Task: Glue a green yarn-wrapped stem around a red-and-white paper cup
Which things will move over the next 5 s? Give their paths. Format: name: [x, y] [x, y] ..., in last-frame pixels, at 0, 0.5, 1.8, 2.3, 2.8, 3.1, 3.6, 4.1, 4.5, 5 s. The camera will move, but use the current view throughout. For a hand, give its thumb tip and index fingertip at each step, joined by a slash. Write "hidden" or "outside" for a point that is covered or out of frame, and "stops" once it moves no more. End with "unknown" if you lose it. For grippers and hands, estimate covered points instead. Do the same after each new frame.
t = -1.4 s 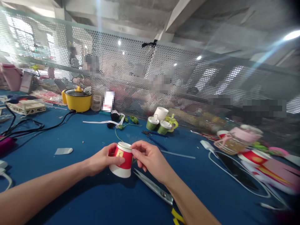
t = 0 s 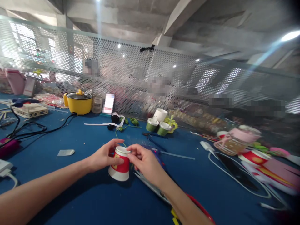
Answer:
red-and-white paper cup: [120, 163] [119, 155] stops
blue hot glue gun: [156, 153] [156, 153] [154, 152] [154, 147] [148, 158] [147, 159] [148, 158] [150, 156] stops
green yarn strand: [129, 155] [123, 155] [121, 152] stops
left hand: [124, 161]/[125, 143] [121, 151]/[118, 136] [124, 153]/[123, 146] stops
right hand: [128, 154]/[126, 152] [124, 157]/[126, 158] [157, 158]/[157, 157] [148, 151]/[150, 160] [139, 162]/[143, 172] [139, 163]/[142, 172] [140, 161]/[145, 175] stops

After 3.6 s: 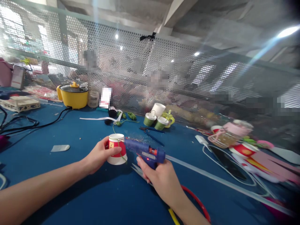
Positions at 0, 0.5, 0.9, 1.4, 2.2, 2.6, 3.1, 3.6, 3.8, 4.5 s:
blue hot glue gun: [147, 153] [149, 151] [151, 150] [149, 151] [152, 150] [153, 147] [156, 137] [150, 142] [149, 144] hidden
green yarn strand: [120, 148] [119, 148] [119, 148] [119, 148] [119, 149] [119, 148] [118, 146] [117, 145] [118, 144] [130, 142]
right hand: [138, 156]/[143, 170] [139, 155]/[143, 169] [140, 154]/[144, 168] [140, 154]/[142, 168] [143, 153]/[146, 169] [143, 152]/[145, 164] [149, 141]/[148, 145] [148, 143]/[154, 151] [144, 144]/[147, 146] [132, 144]/[130, 145]

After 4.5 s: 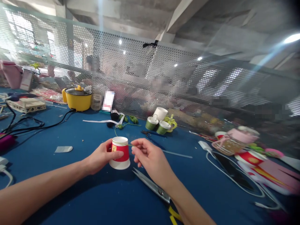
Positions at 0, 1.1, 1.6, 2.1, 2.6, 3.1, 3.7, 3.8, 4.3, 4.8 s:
red-and-white paper cup: [120, 153] [122, 159] [122, 160] [122, 161] [122, 163] [120, 165] [119, 165] [119, 165] [119, 162] [117, 163]
green yarn strand: [132, 146] [133, 148] [134, 148] [133, 149] [132, 149] [131, 152] [128, 153] [128, 152] [127, 153] [124, 154]
left hand: [124, 153]/[124, 143] [125, 160]/[127, 149] [125, 160]/[127, 150] [125, 162]/[128, 150] [124, 163]/[129, 153] [122, 160]/[127, 152] [124, 159]/[125, 145] [124, 159]/[125, 145] [123, 161]/[124, 143] [120, 155]/[123, 146]
right hand: [133, 148]/[132, 148] [133, 147]/[134, 152] [135, 147]/[137, 153] [134, 148]/[135, 154] [134, 149]/[129, 149] [133, 151]/[129, 155] [130, 152]/[127, 154] [129, 152]/[127, 154] [128, 154]/[127, 156] [125, 154]/[123, 156]

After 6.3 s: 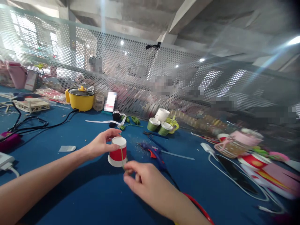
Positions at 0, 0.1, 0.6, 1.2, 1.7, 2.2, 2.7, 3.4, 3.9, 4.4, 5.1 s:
red-and-white paper cup: [118, 152] [118, 152] [122, 157] [123, 156] [124, 155] stops
blue hot glue gun: [155, 153] [155, 153] [155, 152] [163, 151] [154, 162] [153, 160] [154, 160] [153, 160] [155, 159] [153, 162] [154, 161]
right hand: [128, 177]/[122, 173] [130, 186]/[123, 181] [158, 159]/[160, 161] [152, 156]/[151, 160] [143, 165]/[147, 177] [144, 164]/[148, 177] [145, 163]/[148, 176] [144, 165]/[149, 180] [145, 162]/[149, 176] [143, 166]/[149, 181] [145, 164]/[148, 177]

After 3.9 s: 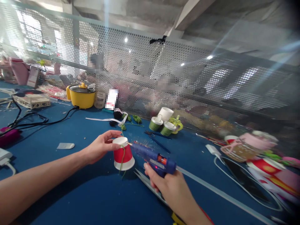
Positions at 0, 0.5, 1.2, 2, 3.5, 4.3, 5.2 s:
red-and-white paper cup: [123, 154] [123, 153] [123, 154] [123, 153] [117, 145] [117, 151] [119, 160]
blue hot glue gun: [156, 161] [153, 164] [154, 163] [153, 164] [160, 146] [159, 153] [159, 153]
green yarn strand: [123, 157] [123, 157] [123, 157] [123, 157] [119, 152] [122, 153] [129, 152]
left hand: [120, 146]/[121, 134] [122, 146]/[122, 134] [121, 146]/[122, 134] [121, 146]/[122, 134] [118, 141]/[118, 128] [120, 147]/[121, 131] [119, 152]/[124, 136]
right hand: [145, 163]/[148, 178] [142, 167]/[148, 183] [144, 166]/[147, 179] [144, 166]/[148, 181] [154, 146]/[156, 153] [123, 151]/[126, 155] [130, 149]/[131, 154]

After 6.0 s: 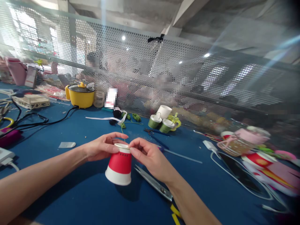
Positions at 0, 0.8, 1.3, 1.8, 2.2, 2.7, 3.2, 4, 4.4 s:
red-and-white paper cup: [120, 164] [119, 156] [118, 156] [118, 157] [118, 156] [119, 156] [118, 159] [117, 160] [116, 160]
green yarn strand: [130, 149] [129, 146] [129, 146] [129, 146] [129, 146] [130, 145] [128, 149] [126, 153] [125, 153]
left hand: [119, 151]/[127, 137] [119, 148]/[126, 135] [120, 147]/[125, 135] [120, 147]/[126, 136] [121, 145]/[125, 135] [120, 145]/[125, 135] [122, 155]/[126, 139] [124, 157]/[127, 142] [123, 154]/[127, 144]
right hand: [131, 148]/[130, 150] [129, 146]/[129, 148] [130, 146]/[129, 147] [129, 146]/[129, 148] [129, 146]/[128, 148] [130, 145]/[129, 147] [128, 147]/[127, 149] [125, 149]/[123, 150] [124, 149]/[123, 152]

